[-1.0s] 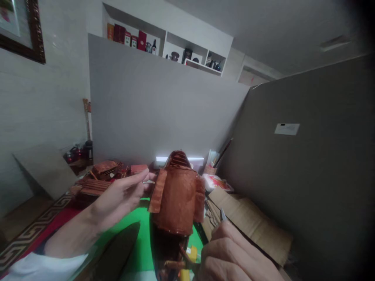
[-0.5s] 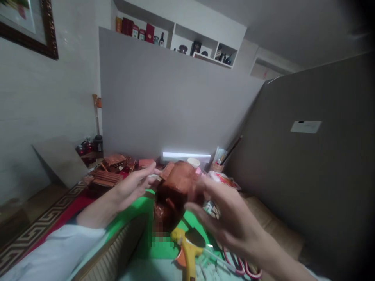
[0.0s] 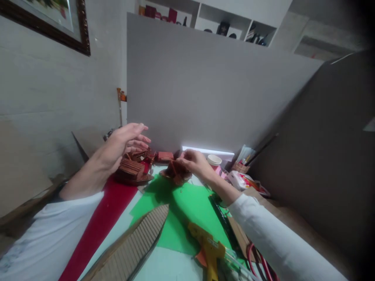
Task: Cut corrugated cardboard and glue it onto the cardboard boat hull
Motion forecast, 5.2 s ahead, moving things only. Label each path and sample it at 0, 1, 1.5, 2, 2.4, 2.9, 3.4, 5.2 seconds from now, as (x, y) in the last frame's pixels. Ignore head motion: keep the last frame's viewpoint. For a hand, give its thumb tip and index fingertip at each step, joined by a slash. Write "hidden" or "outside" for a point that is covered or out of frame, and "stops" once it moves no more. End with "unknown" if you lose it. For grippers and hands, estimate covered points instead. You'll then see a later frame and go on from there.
brown model boat with curved canopy: (178, 172) (168, 164) (171, 167) stops
corrugated cardboard sheet: (315, 244) (315, 244) (315, 244) (315, 244) (305, 229) (299, 223) outside (242, 241)
left hand: (148, 127)/(149, 130) (148, 126)/(149, 127) (181, 152)/(176, 142) (232, 192)/(223, 186) (285, 210)/(278, 204) (292, 213)/(282, 221) (368, 280)/outside (235, 200)/(241, 192)
right hand: (176, 158)/(179, 161) (170, 145)/(170, 146) (245, 165)/(215, 161) (252, 206)/(250, 207) (316, 252)/(310, 232) (319, 259)/(317, 245) outside unknown

